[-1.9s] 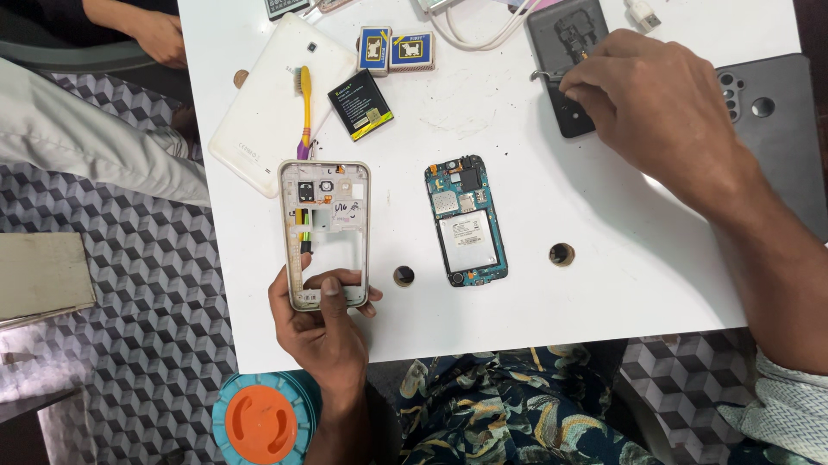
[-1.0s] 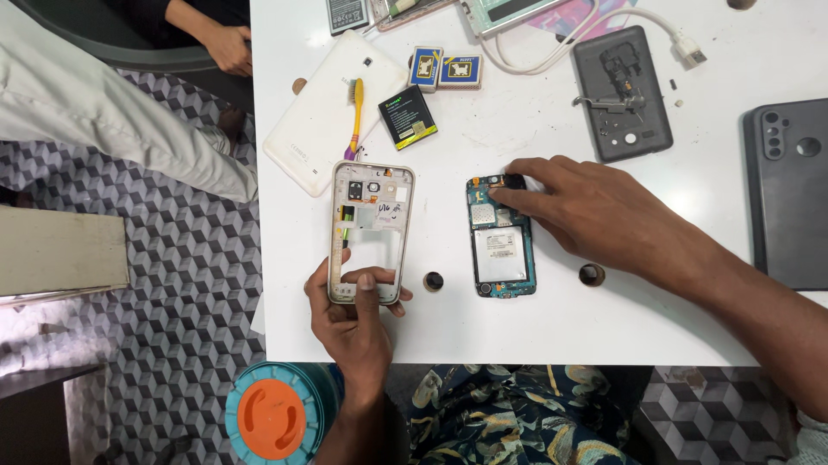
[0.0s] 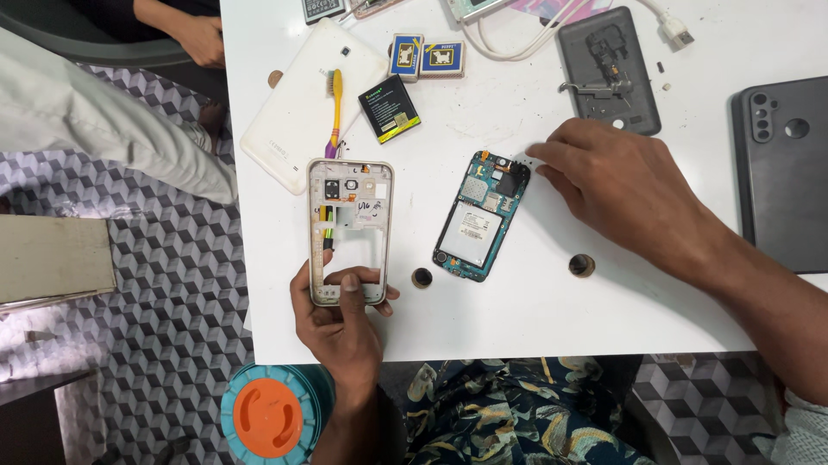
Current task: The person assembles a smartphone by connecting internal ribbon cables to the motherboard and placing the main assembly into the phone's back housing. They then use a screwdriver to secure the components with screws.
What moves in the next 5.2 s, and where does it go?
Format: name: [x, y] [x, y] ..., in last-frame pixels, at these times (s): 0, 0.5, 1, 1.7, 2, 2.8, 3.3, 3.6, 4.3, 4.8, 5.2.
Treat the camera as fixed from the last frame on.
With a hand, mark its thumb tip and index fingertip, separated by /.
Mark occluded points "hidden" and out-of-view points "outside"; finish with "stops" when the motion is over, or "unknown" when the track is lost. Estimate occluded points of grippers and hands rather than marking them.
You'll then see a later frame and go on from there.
beige phone housing frame: [349, 232] [349, 234] [352, 234] [354, 232] [374, 228] [362, 221] [446, 242] [448, 234] [461, 194] stops
phone main assembly with teal motherboard: [481, 216] [481, 216] [481, 216] [469, 207] [459, 206] [460, 210] [460, 210] [460, 210] [453, 198] stops
left hand: [348, 276]/[329, 251] [349, 278]/[331, 253] [352, 278]/[333, 253] [350, 279]/[330, 253] [352, 283]/[345, 244] [334, 289]/[342, 239] [430, 315]/[432, 298] [436, 306]/[441, 288] [442, 265]/[403, 194] stops
right hand: [548, 174]/[536, 154] [555, 175]/[548, 163] [555, 181]/[518, 138] [477, 256]/[464, 190] [466, 245]/[470, 161] [547, 143]/[522, 112] [522, 168]/[492, 179] [508, 206]/[488, 190] [518, 177]/[514, 155] [514, 183]/[519, 163] [519, 178]/[519, 161]

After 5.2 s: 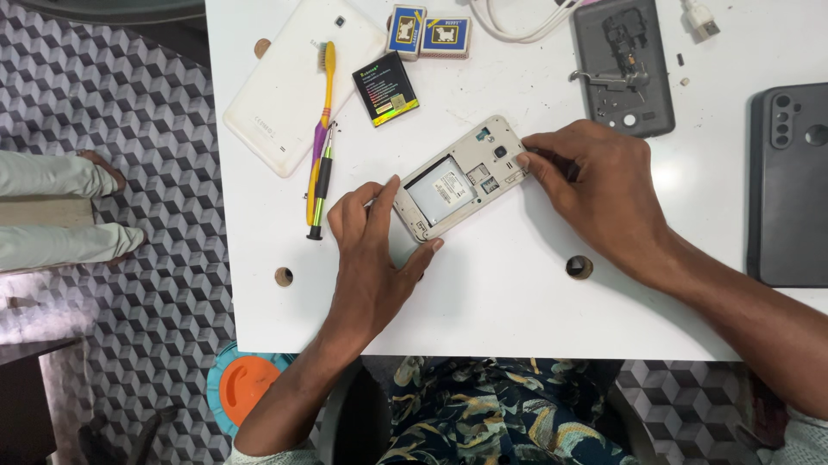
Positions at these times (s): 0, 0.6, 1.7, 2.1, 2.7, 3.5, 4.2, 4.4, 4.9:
phone main assembly with teal motherboard: [453, 183] [461, 188] [457, 185] [453, 185] [452, 185] [440, 189] stops
left hand: [439, 249]/[394, 182] [428, 240]/[387, 184] [445, 248]/[400, 185] [439, 253]/[398, 188] [426, 254]/[399, 187] [401, 240]/[391, 192] [413, 253]/[411, 219] stops
right hand: [525, 164]/[527, 145] [553, 138]/[541, 115] [532, 169]/[523, 143] [527, 172]/[520, 143] [518, 181]/[515, 145] [500, 202]/[494, 149] [491, 204]/[488, 149] [495, 204]/[489, 148] [501, 197]/[490, 149]

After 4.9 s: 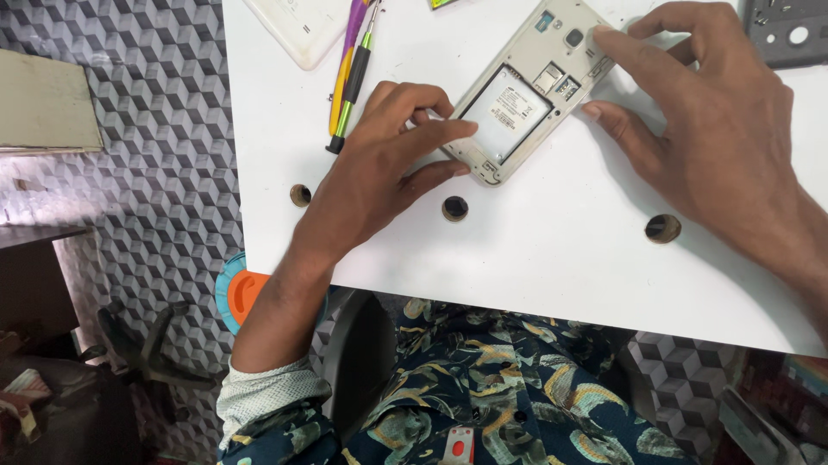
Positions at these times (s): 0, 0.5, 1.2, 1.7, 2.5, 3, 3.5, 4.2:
beige phone housing frame: [530, 88] [547, 91] [570, 97] [570, 99] [565, 93] [564, 87] [574, 92] [536, 114]
phone main assembly with teal motherboard: [520, 102] [537, 106] [562, 112] [562, 114] [559, 107] [559, 100] [569, 105] [530, 127]
left hand: [465, 173]/[477, 129] [488, 195]/[495, 146] [495, 197]/[529, 156] [522, 195]/[543, 159] [529, 192]/[551, 161] [524, 194]/[547, 162] [492, 202]/[539, 166] [390, 153]/[394, 126]
right hand: [595, 118]/[604, 45] [561, 175]/[597, 58] [589, 211]/[591, 167] [574, 211]/[581, 165] [600, 213]/[580, 172] [597, 210]/[568, 173] [605, 200]/[582, 182] [642, 118]/[601, 63]

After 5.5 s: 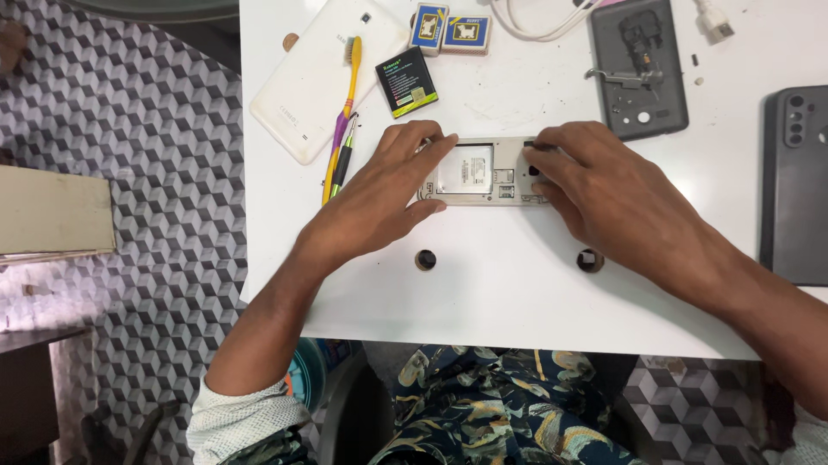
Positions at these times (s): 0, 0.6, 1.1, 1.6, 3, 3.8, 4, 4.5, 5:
beige phone housing frame: [486, 171] [488, 168] [494, 165] [497, 160] [501, 164] [503, 156] [498, 155] [494, 156] [495, 166]
phone main assembly with teal motherboard: [476, 171] [478, 168] [483, 165] [485, 158] [489, 165] [492, 157] [489, 155] [486, 164] [490, 175]
left hand: [442, 209]/[449, 138] [448, 207]/[448, 134] [456, 203]/[449, 133] [485, 207]/[479, 129] [465, 215]/[445, 140] [479, 207]/[479, 125] [482, 205]/[480, 126] [459, 221]/[453, 139] [453, 231]/[457, 166]
right hand: [541, 191]/[531, 155] [544, 207]/[544, 140] [547, 201]/[546, 140] [516, 208]/[516, 131] [535, 208]/[521, 135] [512, 196]/[515, 123] [519, 190]/[513, 125] [537, 176]/[536, 112] [544, 167]/[540, 120]

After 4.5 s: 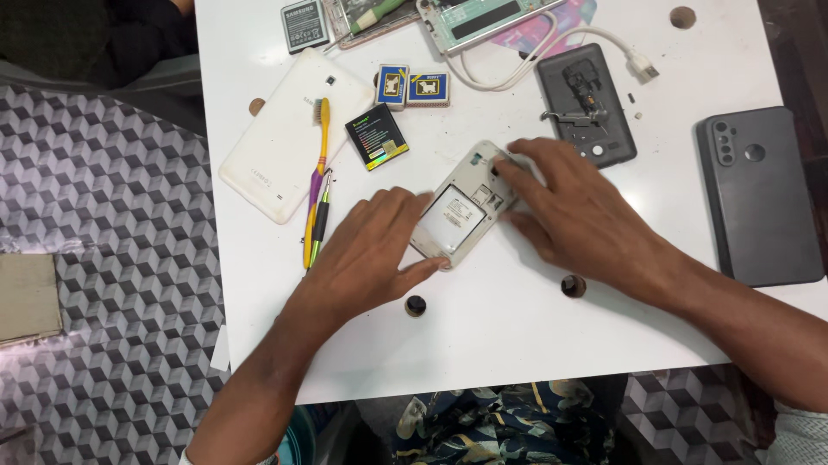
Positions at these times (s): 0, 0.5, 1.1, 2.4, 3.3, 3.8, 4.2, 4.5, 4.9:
beige phone housing frame: [466, 204] [469, 212] [470, 215] [471, 214] [465, 216] [449, 210] stops
phone main assembly with teal motherboard: [459, 212] [466, 221] [468, 224] [466, 224] [462, 226] [446, 219] stops
left hand: [440, 269]/[426, 193] [436, 279]/[432, 217] [420, 265]/[428, 218] [451, 270]/[440, 199] [427, 238]/[435, 197] [435, 178]/[458, 146] [432, 178]/[460, 144] [420, 177]/[457, 140] [406, 192]/[440, 155]
right hand: [508, 219]/[498, 162] [513, 209]/[503, 167] [510, 212]/[500, 169] [482, 255]/[482, 161] [507, 209]/[488, 163] [527, 188]/[493, 166] [537, 195]/[493, 166] stops

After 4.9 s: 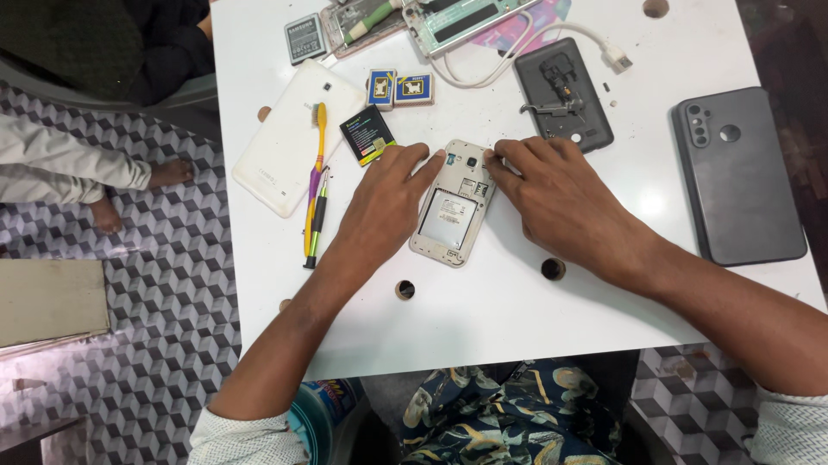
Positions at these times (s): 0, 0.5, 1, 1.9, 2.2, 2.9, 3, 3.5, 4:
green and black screwdriver: [317, 217] [317, 217] [317, 217] [317, 217] [317, 217] [332, 197] [333, 197] [323, 210] [332, 205]
left hand: [410, 186]/[439, 151] [423, 227]/[427, 183] [431, 248]/[425, 200] [361, 213]/[360, 190] [296, 194]/[291, 184] [334, 204]/[321, 195] [335, 203]/[322, 195] [335, 209]/[325, 198] [339, 210]/[329, 195]
right hand: [532, 189]/[492, 158] [506, 194]/[495, 159] [464, 248]/[499, 154] [495, 165]/[502, 162] [475, 208]/[505, 218] [469, 323]/[522, 297] [470, 322]/[523, 296] [465, 321]/[511, 297] [463, 319]/[509, 297]

